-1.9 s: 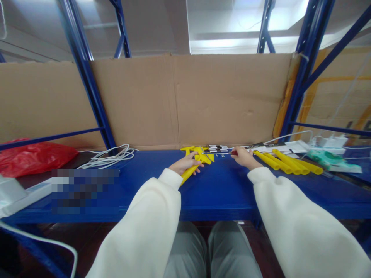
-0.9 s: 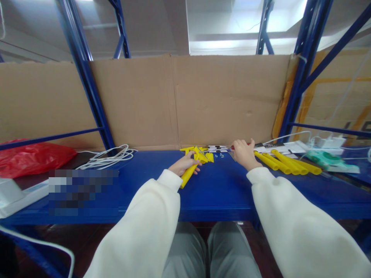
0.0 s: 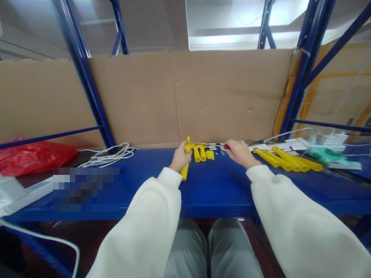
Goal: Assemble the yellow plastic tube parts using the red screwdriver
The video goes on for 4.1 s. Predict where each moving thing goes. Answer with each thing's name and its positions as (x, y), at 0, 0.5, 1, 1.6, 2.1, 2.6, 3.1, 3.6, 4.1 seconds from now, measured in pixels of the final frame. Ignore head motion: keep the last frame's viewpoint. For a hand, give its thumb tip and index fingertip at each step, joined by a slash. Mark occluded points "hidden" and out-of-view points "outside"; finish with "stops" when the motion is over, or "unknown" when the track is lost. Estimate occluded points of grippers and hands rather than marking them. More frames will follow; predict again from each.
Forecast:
right hand: (224, 148)/(224, 147) (222, 152)/(224, 152) (220, 155)/(224, 157) (221, 155)/(224, 158) (218, 155)/(224, 160) (220, 154)/(224, 152) (219, 154)/(223, 155) (220, 153)/(223, 154) (220, 151)/(222, 155)

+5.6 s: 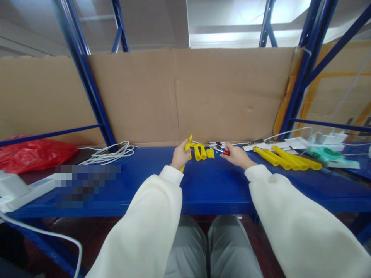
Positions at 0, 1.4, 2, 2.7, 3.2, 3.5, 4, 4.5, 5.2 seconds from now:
red-handled screwdriver: (219, 151) (219, 150) (220, 151) (222, 151) (223, 154) (222, 153) (221, 153) (222, 154) (217, 163)
left hand: (189, 149)/(189, 139) (189, 150)/(189, 140) (190, 150)/(189, 140) (193, 152)/(193, 142) (194, 155)/(192, 145) stops
right hand: (221, 154)/(224, 152) (220, 151)/(224, 152) (221, 155)/(224, 153) (224, 154)/(227, 155) (224, 158)/(227, 155) (222, 154)/(225, 157) (224, 156)/(226, 156) (225, 156)/(227, 156) (219, 164)/(220, 164)

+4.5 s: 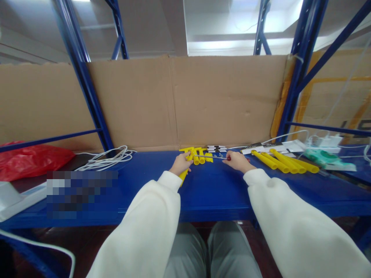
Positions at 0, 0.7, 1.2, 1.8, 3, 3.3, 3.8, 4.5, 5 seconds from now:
red-handled screwdriver: (220, 158) (216, 167) stops
left hand: (192, 161)/(190, 152) (193, 161)/(192, 152) (195, 160)/(197, 149) (197, 161)/(201, 150) (201, 160)/(201, 150) (193, 156)/(192, 147) (198, 157)/(194, 147) (198, 158)/(194, 148) (202, 159)/(202, 150)
right hand: (224, 160)/(226, 160) (218, 168)/(219, 168) (200, 152)/(197, 154) (199, 153)/(201, 154) (202, 150)/(202, 151) (204, 149)/(203, 152) (225, 156)/(222, 157) (225, 154)/(222, 156) (229, 151)/(225, 151)

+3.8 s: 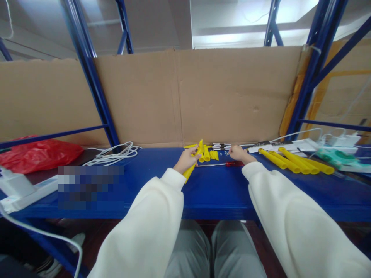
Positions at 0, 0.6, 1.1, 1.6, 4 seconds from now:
yellow T-shaped plastic tube: (193, 163) (194, 164) (197, 165) (219, 159) (197, 157)
left hand: (203, 154)/(199, 144) (203, 155)/(199, 145) (207, 156)/(207, 147) (223, 149)/(229, 149) (201, 156)/(209, 148)
right hand: (230, 153)/(227, 155) (230, 152)/(227, 154) (234, 149)/(231, 149) (228, 146)/(225, 149) (228, 155)/(226, 157)

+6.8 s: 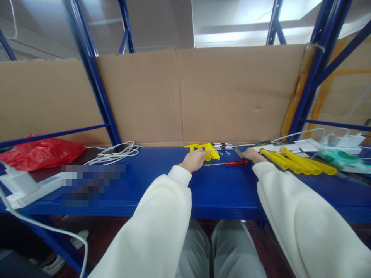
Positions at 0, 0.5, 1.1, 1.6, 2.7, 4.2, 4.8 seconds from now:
yellow T-shaped plastic tube: (199, 156) (199, 155) (199, 155) (199, 156) (198, 159) (193, 152) (192, 152)
small yellow plastic plate: hidden hidden hidden hidden (215, 157) (220, 150) (215, 153)
left hand: (203, 157)/(210, 151) (204, 157)/(210, 151) (203, 157)/(210, 151) (203, 158)/(211, 152) (204, 161)/(210, 155) (195, 152)/(198, 147) (194, 153)/(197, 147)
right hand: (235, 152)/(240, 153) (238, 153)/(241, 154) (236, 152)/(241, 153) (238, 156)/(241, 155) (216, 152)/(206, 151) (220, 151)/(219, 147) (217, 155)/(216, 155)

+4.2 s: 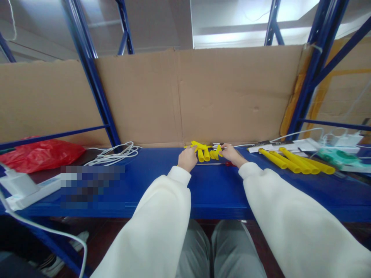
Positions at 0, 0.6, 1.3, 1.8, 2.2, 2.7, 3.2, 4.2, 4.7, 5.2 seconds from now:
yellow T-shaped plastic tube: (192, 152) (192, 153) (192, 153) (194, 155) (194, 155) (200, 152) (209, 147) (184, 152) stops
small yellow plastic plate: (219, 150) (215, 154) stops
left hand: (194, 153)/(197, 147) (194, 154)/(197, 147) (195, 154)/(197, 147) (195, 157)/(199, 150) (194, 158)/(198, 152) (199, 155)/(203, 147) (203, 156)/(207, 146) (186, 154)/(186, 150) (195, 155)/(191, 153) (196, 157)/(192, 152)
right hand: (219, 151)/(218, 147) (216, 155)/(215, 155) (210, 156)/(212, 156) (212, 157)/(213, 155) (211, 156)/(209, 155) (208, 151)/(203, 143) (222, 139)/(221, 136) (219, 146)/(214, 144) stops

